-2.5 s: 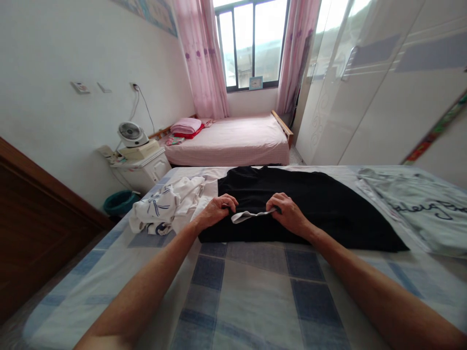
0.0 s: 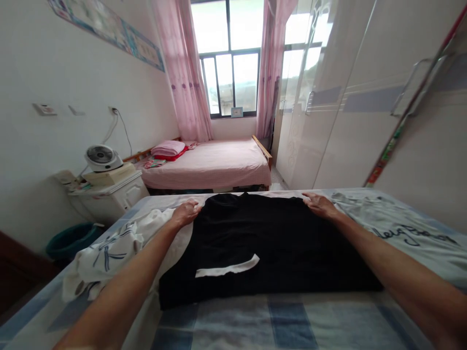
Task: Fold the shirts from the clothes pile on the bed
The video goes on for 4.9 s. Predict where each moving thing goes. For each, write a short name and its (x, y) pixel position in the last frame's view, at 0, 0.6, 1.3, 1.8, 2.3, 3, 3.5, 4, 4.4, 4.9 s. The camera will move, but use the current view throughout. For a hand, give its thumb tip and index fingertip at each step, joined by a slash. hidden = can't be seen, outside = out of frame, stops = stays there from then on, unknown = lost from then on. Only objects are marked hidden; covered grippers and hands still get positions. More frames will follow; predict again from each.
black polo shirt with white collar: (266, 243) (266, 248) (269, 246) (275, 257) (272, 255) (272, 256) (272, 257) (276, 255) (268, 254) (270, 257)
left hand: (202, 207)/(202, 208) (215, 206)/(214, 204) (202, 214)/(203, 211) (198, 233)/(199, 235) (197, 229)/(196, 230) (218, 235)/(216, 242) (219, 239)/(222, 227) (214, 252)/(218, 241) (234, 257)/(234, 240) (260, 252)/(259, 234)
right hand: (303, 199)/(300, 193) (294, 198)/(291, 196) (322, 206)/(314, 201) (340, 232)/(326, 228) (316, 214)/(318, 217) (276, 224)/(272, 222) (258, 228)/(253, 216) (254, 231)/(253, 220) (303, 249)/(297, 241) (334, 243)/(322, 235)

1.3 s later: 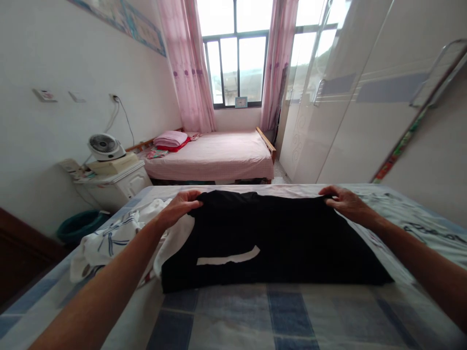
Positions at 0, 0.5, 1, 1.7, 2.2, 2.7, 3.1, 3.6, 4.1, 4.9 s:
black polo shirt with white collar: (270, 238) (275, 249) (273, 247) (273, 248) (273, 249) (276, 247) (269, 246) (271, 249) (273, 247) (266, 253)
left hand: (204, 204)/(205, 202) (199, 223)/(201, 225) (199, 219)/(198, 220) (220, 226)/(217, 233) (220, 229)/(224, 218) (215, 242)/(219, 232) (234, 248)/(235, 231) (261, 243)/(260, 227) (264, 247)/(261, 226) (182, 235)/(188, 227)
right hand: (326, 200)/(319, 195) (344, 227)/(329, 223) (320, 209)/(321, 212) (278, 217)/(274, 215) (259, 221)/(255, 208) (255, 223)/(255, 212) (305, 242)/(299, 235) (336, 237)/(324, 230) (329, 230)/(322, 216) (328, 228)/(325, 213)

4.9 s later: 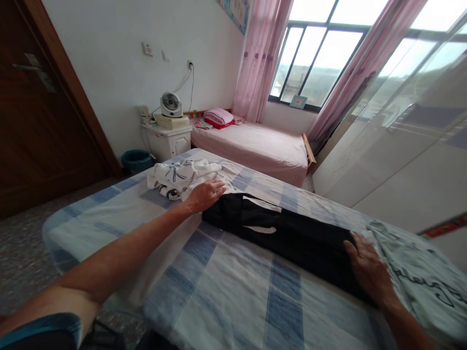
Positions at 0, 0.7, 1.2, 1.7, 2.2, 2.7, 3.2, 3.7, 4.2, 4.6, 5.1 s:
black polo shirt with white collar: (281, 234) (293, 239) (296, 241) (293, 238) (296, 238) (297, 239) (298, 239) (298, 238) (292, 232) (331, 249) (330, 251)
left hand: (226, 190)/(228, 187) (256, 214)/(256, 204) (233, 196)/(226, 194) (212, 192)/(204, 202) (221, 200)/(209, 205) unknown
right hand: (346, 243)/(348, 232) (264, 222)/(266, 210) (267, 225)/(269, 212) stops

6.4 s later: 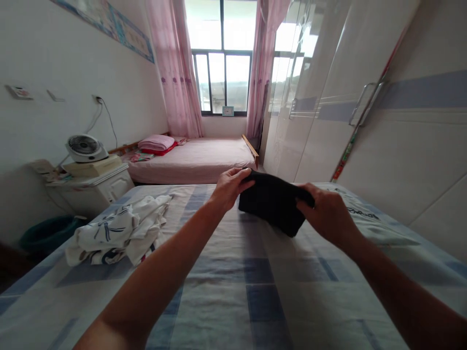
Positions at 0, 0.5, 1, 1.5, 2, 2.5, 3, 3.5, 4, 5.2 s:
black polo shirt with white collar: (273, 201) (233, 167) (232, 219) (234, 220) (234, 216) (233, 224) (233, 223) (233, 224) (232, 222) (229, 217)
left hand: (250, 169)/(248, 172) (217, 143)/(213, 147) (209, 222)/(203, 228) (217, 206)/(215, 207) (218, 200)/(215, 187) (213, 205)/(213, 208) (220, 201)/(221, 202) (212, 203)/(218, 200) (206, 203)/(212, 198) (220, 193)/(216, 199)
right hand: (298, 199)/(291, 190) (259, 159)/(255, 153) (256, 222)/(249, 215) unknown

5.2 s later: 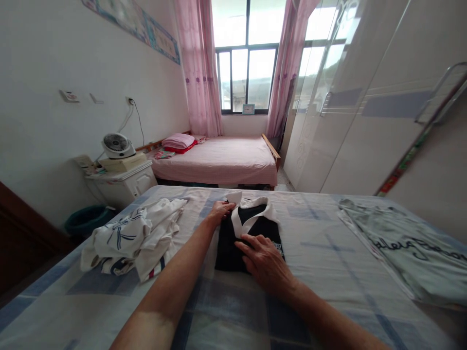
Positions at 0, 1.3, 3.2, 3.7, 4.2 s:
black polo shirt with white collar: (248, 233) (249, 235) hidden (438, 249) (381, 230)
left hand: (238, 203)/(233, 208) (235, 272)/(237, 244) (229, 240)/(230, 228) stops
right hand: (246, 256)/(235, 244) (262, 238)/(264, 225) unknown

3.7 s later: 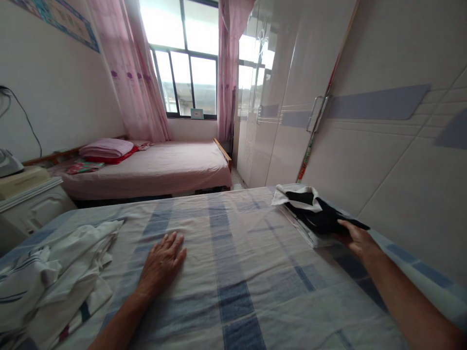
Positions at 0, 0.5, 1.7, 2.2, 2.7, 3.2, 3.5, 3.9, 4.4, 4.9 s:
black polo shirt with white collar: (317, 212) (293, 207) stops
white shirt with blue bow print: (51, 277) (51, 277) (41, 277) (38, 262) (195, 262) (200, 257) (211, 243) (214, 235) (212, 265) (202, 288)
left hand: (182, 250)/(182, 237) (184, 250)/(182, 237) (53, 259)/(62, 254) (52, 216)/(57, 214) (160, 253)/(166, 239) (140, 241)/(144, 244) (115, 218)/(125, 215) (92, 225)/(106, 203) (154, 273)/(176, 248) (194, 268)/(196, 268)

